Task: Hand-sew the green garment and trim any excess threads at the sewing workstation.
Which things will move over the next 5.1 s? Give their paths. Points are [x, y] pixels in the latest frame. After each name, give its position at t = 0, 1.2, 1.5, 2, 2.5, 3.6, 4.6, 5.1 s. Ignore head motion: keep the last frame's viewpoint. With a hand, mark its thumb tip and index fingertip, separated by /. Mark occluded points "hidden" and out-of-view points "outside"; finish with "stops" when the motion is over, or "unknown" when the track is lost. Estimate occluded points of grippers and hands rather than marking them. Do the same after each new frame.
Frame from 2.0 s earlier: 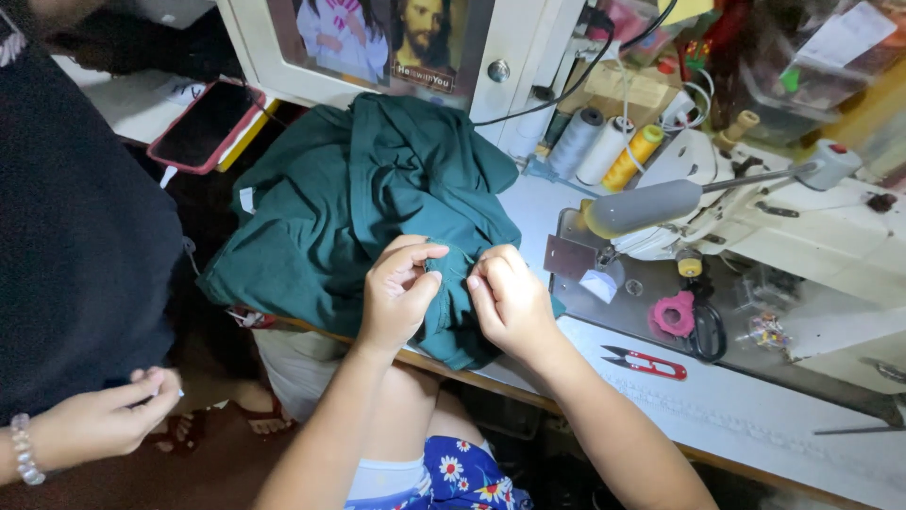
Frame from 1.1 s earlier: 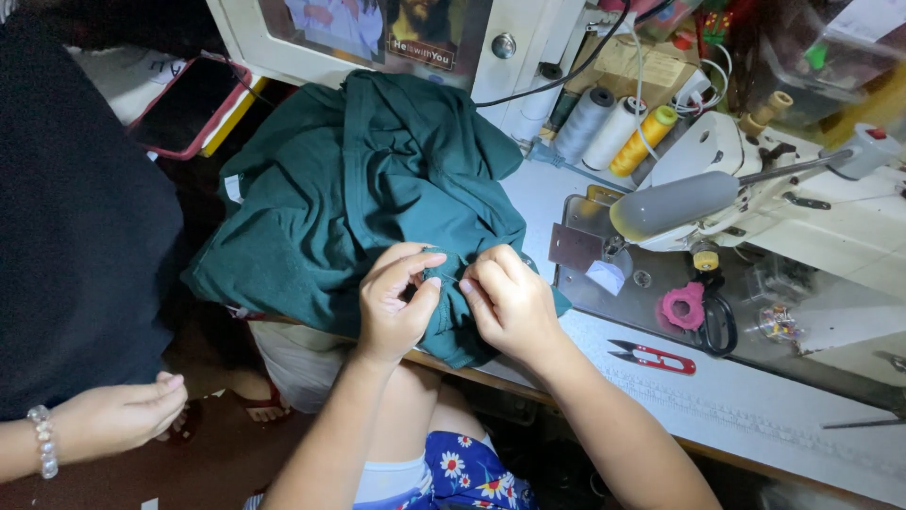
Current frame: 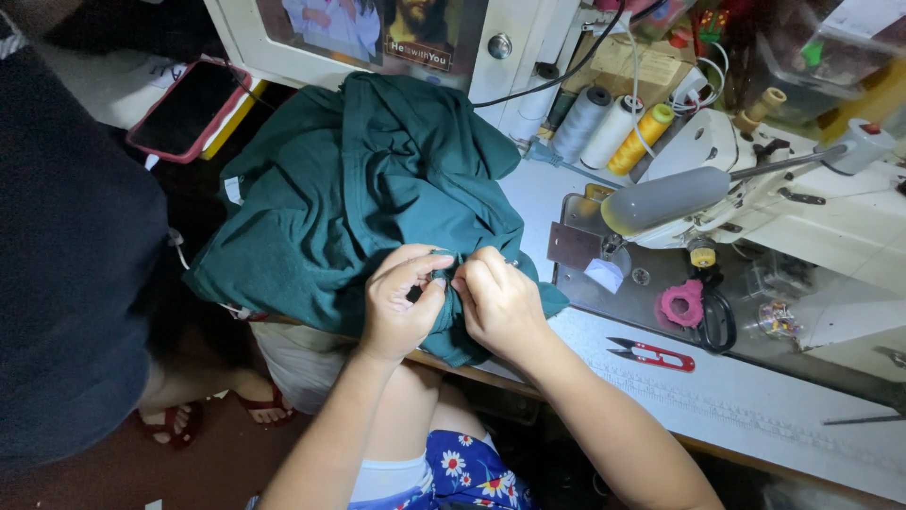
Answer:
right hand: [456, 276]/[463, 283] [463, 274]/[470, 283] [464, 275]/[470, 286] [461, 275]/[466, 284] [466, 277]/[473, 287] [451, 284]/[461, 285] [453, 279]/[447, 269] [453, 280]/[451, 278]

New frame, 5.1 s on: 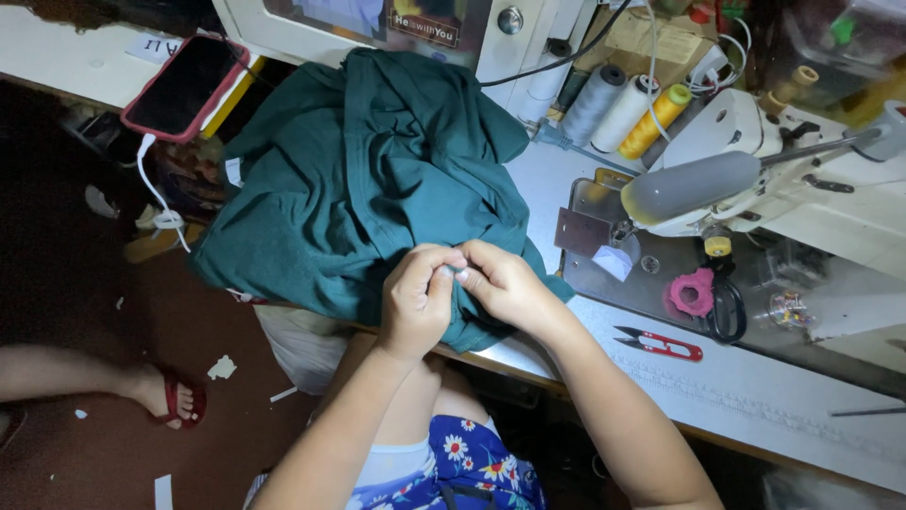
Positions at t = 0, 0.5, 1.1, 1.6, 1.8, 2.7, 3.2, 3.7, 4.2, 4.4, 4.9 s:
dark green garment: [371, 193] [418, 198] [505, 249] [466, 256] [441, 272] [472, 290] [511, 298] [474, 285] [474, 295] [466, 294] [445, 289]
left hand: [442, 256]/[460, 257] [456, 271]/[442, 226] [440, 148]/[436, 148] [352, 163]/[356, 171] [305, 223]/[345, 238] [374, 221]/[383, 151] [430, 186]/[446, 150] [554, 403]/[595, 371] [355, 396]/[328, 366] [333, 370]/[316, 360] [186, 331]/[179, 363]
right hand: [454, 267]/[453, 265] [665, 286]/[680, 271] [854, 289]/[881, 282] [648, 416]/[650, 404] [603, 501]/[603, 508] [822, 410]/[846, 398] outside [735, 421]/[751, 372] [830, 505]/[845, 446] [862, 471]/[878, 427] [859, 423]/[890, 408]

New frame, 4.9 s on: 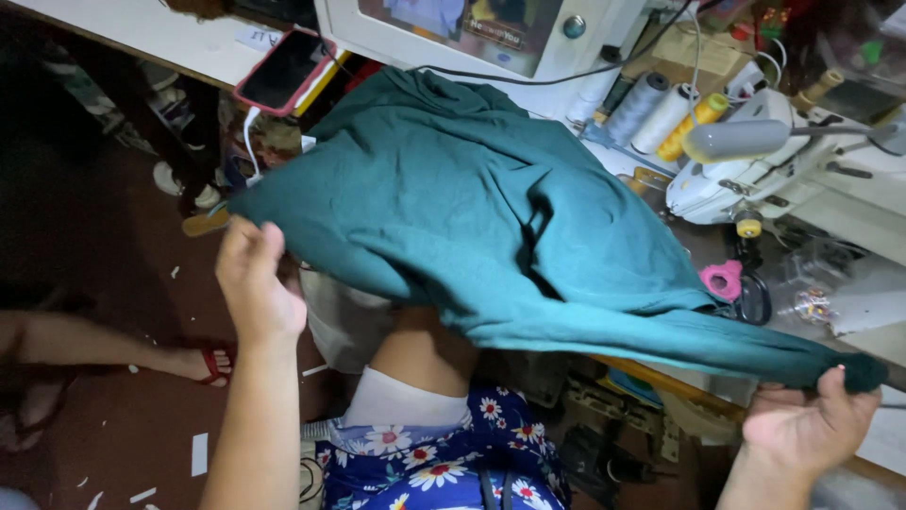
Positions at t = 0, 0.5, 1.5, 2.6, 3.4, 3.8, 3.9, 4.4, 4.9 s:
dark green garment: [474, 220] [503, 213] [470, 209] [462, 190] [456, 197] [455, 191] [467, 200] [473, 199] [473, 209]
left hand: [272, 225]/[262, 252] [414, 121]/[395, 33] [513, 255]/[501, 195] [589, 280]/[574, 244] [511, 226]/[516, 224] [505, 237]/[507, 239] [495, 187]/[500, 187] [475, 124]/[490, 114] [415, 192]/[428, 192]
right hand: [832, 369]/[860, 357] [820, 365]/[874, 364] [665, 260]/[696, 240] [603, 269]/[607, 220] [577, 305]/[587, 266] [581, 303]/[585, 276] stops

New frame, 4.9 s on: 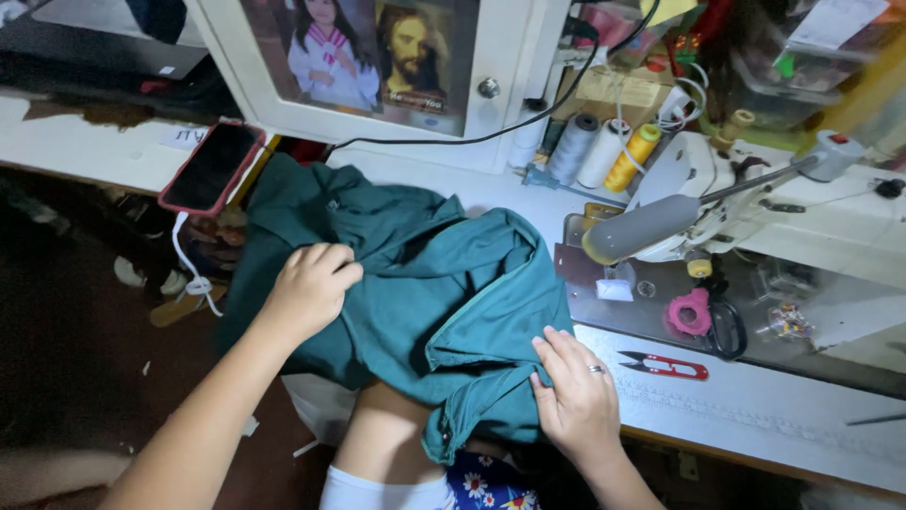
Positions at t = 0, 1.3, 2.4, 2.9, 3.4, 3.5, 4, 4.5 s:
dark green garment: [403, 283] [385, 292] [372, 230] [383, 222] [383, 218] [387, 221] [374, 223] [381, 218]
red thread snips: [667, 366] [667, 366] [667, 366] [667, 366] [667, 366] [667, 366] [614, 324] [499, 298]
left hand: [340, 273]/[354, 271] [244, 344]/[228, 343] [314, 291]/[312, 276] [374, 286]/[363, 253] [349, 298]/[352, 289] [349, 300]/[343, 319] [337, 298]/[332, 275] [448, 279]/[453, 236]
right hand: [536, 373]/[536, 341] [502, 421]/[486, 391] [528, 220]/[523, 206] [480, 488]/[491, 447] outside outside/[588, 478] [628, 339]/[620, 319] [496, 313]/[486, 288]

